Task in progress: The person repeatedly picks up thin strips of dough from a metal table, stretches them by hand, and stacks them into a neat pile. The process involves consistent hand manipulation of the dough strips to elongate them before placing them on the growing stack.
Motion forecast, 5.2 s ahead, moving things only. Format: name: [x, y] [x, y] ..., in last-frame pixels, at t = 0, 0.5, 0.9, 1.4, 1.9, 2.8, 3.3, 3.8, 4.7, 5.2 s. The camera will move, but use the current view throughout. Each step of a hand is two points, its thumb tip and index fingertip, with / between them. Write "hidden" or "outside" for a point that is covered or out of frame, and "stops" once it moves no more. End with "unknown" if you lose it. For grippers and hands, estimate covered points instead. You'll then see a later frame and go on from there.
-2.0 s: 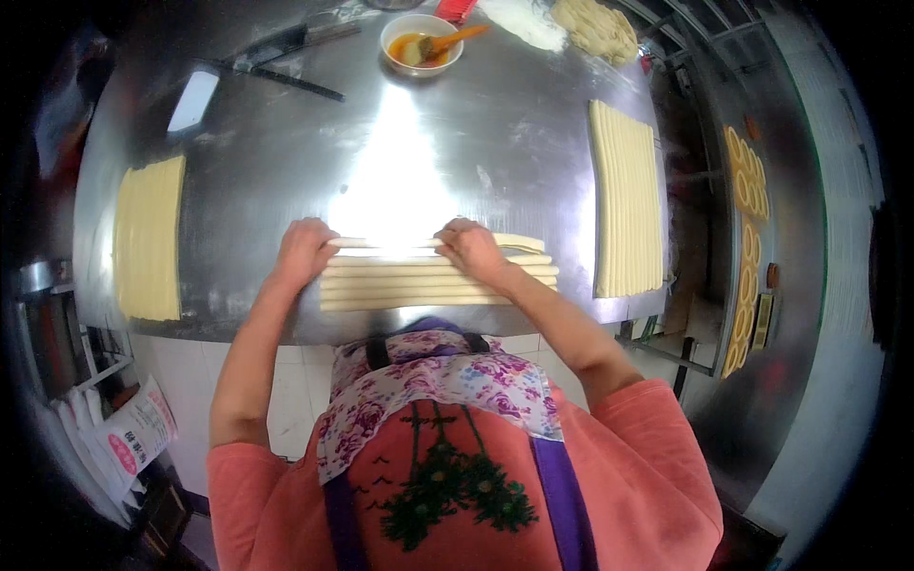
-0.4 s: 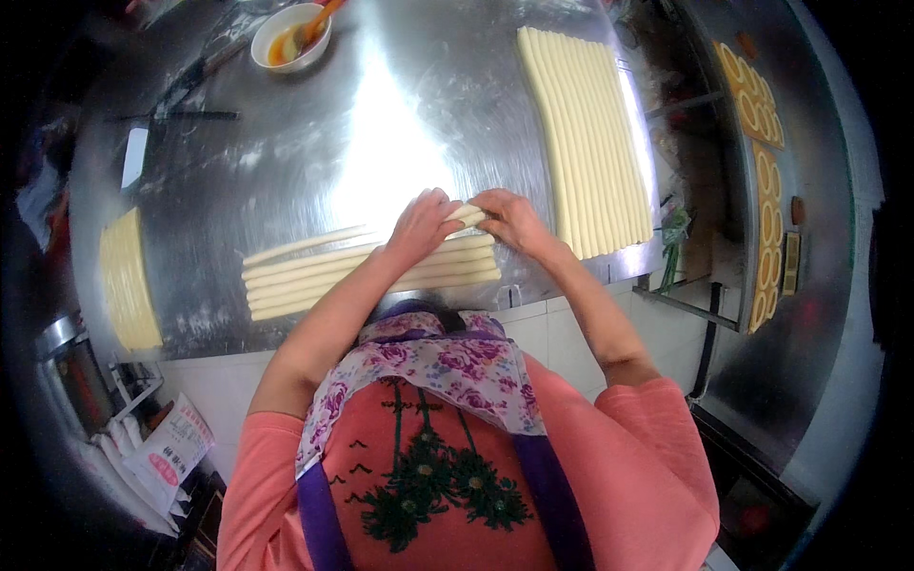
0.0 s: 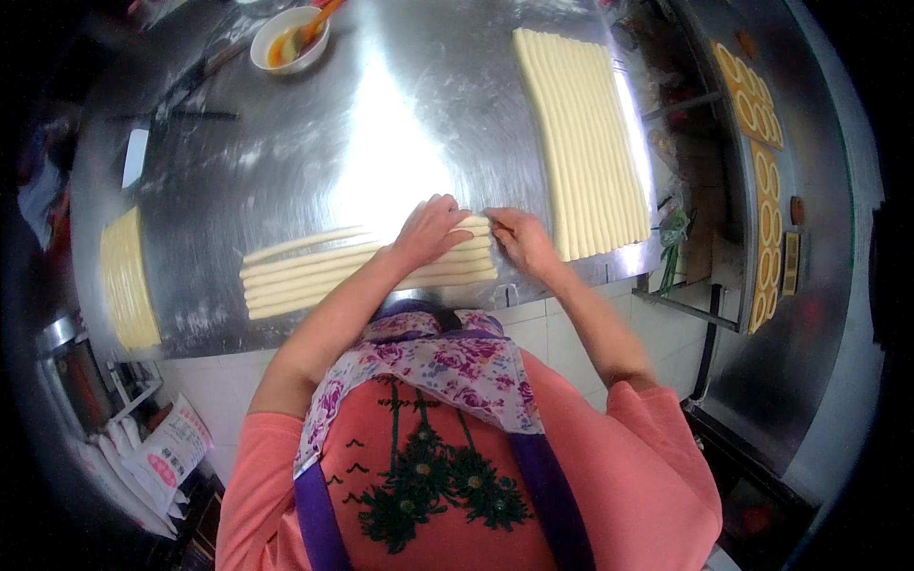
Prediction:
rolled dough strip: [367, 230] [372, 227] [371, 228] [352, 235] [344, 243] [348, 240] stops
pale dough strip: hidden hidden hidden hidden hidden hidden [163, 263] [158, 291] [357, 206] [358, 212]
left hand: [467, 236]/[467, 214] [469, 257]/[467, 215] [475, 254]/[471, 214] [437, 232]/[435, 225] [326, 244]/[323, 244] [226, 287]/[226, 276] [166, 340]/[168, 343] [173, 331]/[177, 337] [261, 218]/[254, 210] [438, 204]/[435, 180]
right hand: [496, 230]/[490, 212] [494, 260]/[493, 249] [506, 241]/[504, 223] [472, 229]/[470, 214] [455, 227]/[452, 217] [288, 260]/[293, 252] [155, 207]/[161, 193] [132, 278]/[129, 271] [446, 184]/[451, 163] [452, 187]/[446, 178]

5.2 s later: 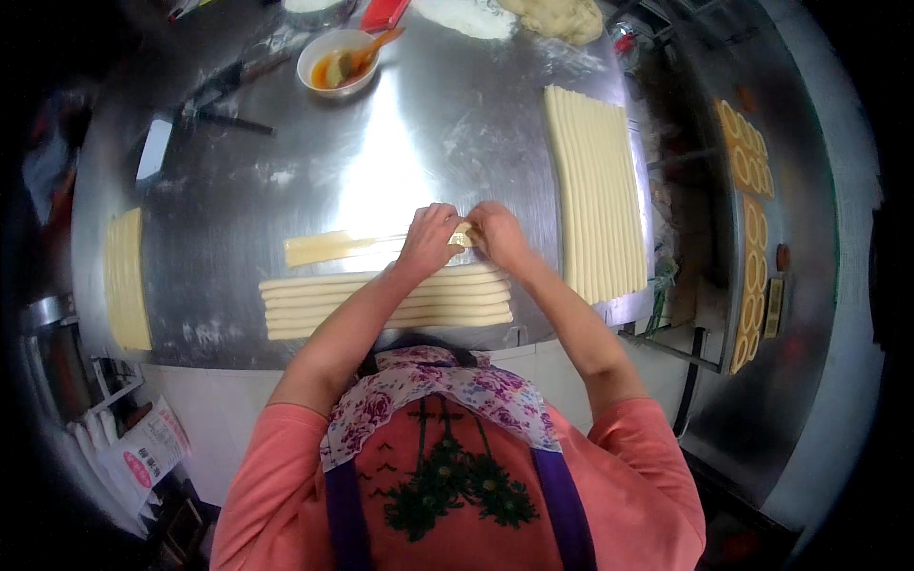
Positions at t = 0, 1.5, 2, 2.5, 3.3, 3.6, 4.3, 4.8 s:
left hand: [461, 245]/[461, 223] [406, 249]/[402, 248] [377, 245]/[374, 242] [352, 252]/[353, 248] [309, 263]/[313, 256] [297, 267]/[297, 259] [298, 260]/[297, 255] [290, 262]/[287, 256]
right hand: [475, 231]/[470, 221] [414, 273]/[424, 231] unknown

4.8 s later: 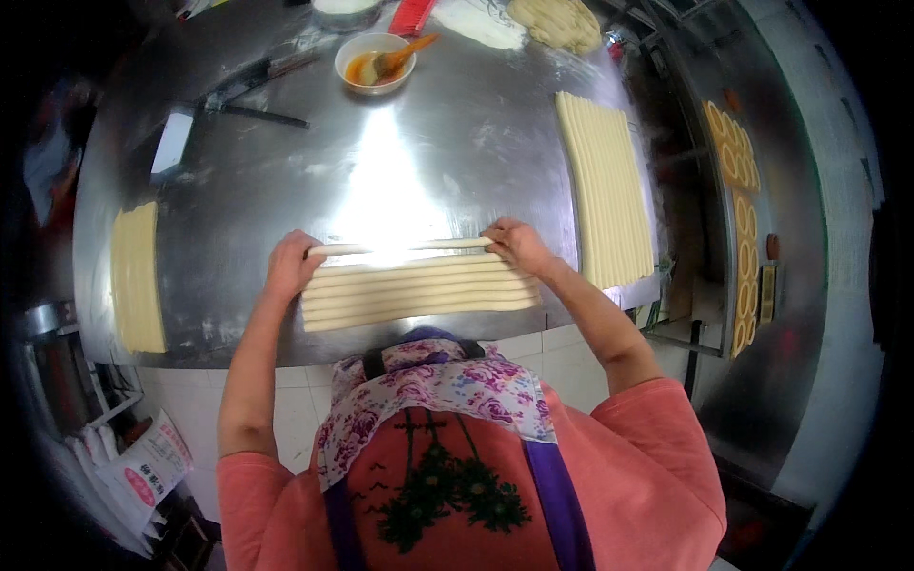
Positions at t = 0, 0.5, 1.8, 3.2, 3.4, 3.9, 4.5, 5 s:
pale dough strip: [403, 246] [425, 243] [411, 248] [403, 249] [405, 251] [415, 256] stops
left hand: [320, 256]/[317, 251] [329, 248]/[338, 224] [501, 258]/[495, 237] [474, 261]/[473, 253] [436, 260]/[434, 255] [333, 261]/[335, 256] [296, 269]/[287, 246] [314, 271]/[306, 244]
right hand: [491, 247]/[487, 236] [515, 246]/[506, 233] [514, 251]/[514, 246] [512, 264]/[511, 241] [514, 265]/[513, 241] [520, 263]/[518, 240] [336, 284]/[329, 246] [320, 289]/[319, 249]

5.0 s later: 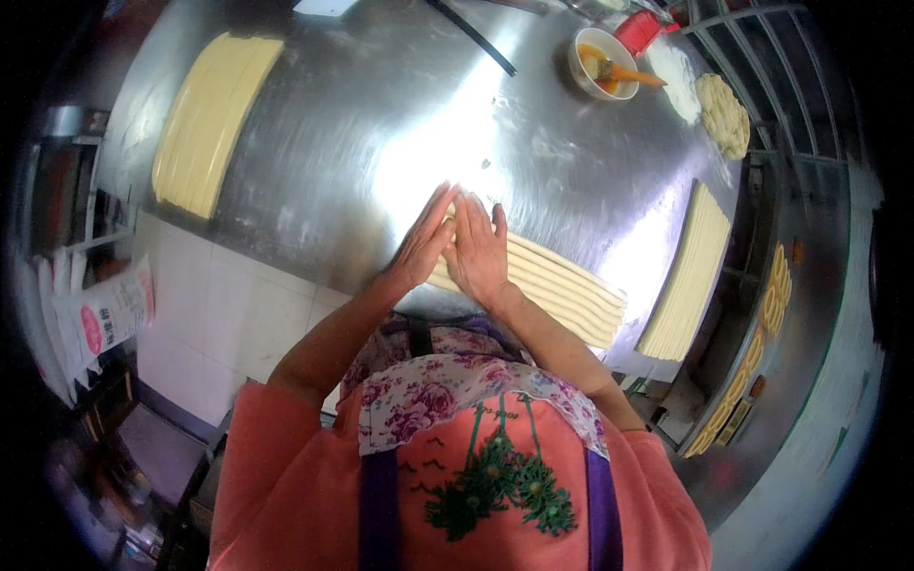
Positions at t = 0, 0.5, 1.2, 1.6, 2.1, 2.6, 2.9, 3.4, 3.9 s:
left hand: [448, 219]/[447, 185] [429, 215]/[437, 191] [444, 244]/[455, 208] [513, 265]/[529, 233] [598, 290]/[602, 277] [577, 328]/[613, 279] [561, 330]/[600, 277] [563, 327]/[603, 279] [556, 326]/[595, 279]
right hand: [441, 238]/[461, 198] [432, 249]/[452, 207] [508, 273]/[532, 244] [583, 328]/[622, 310] [563, 335]/[613, 304] [569, 339]/[619, 301] [572, 338]/[609, 286] [577, 338]/[614, 288] [570, 330]/[605, 282]

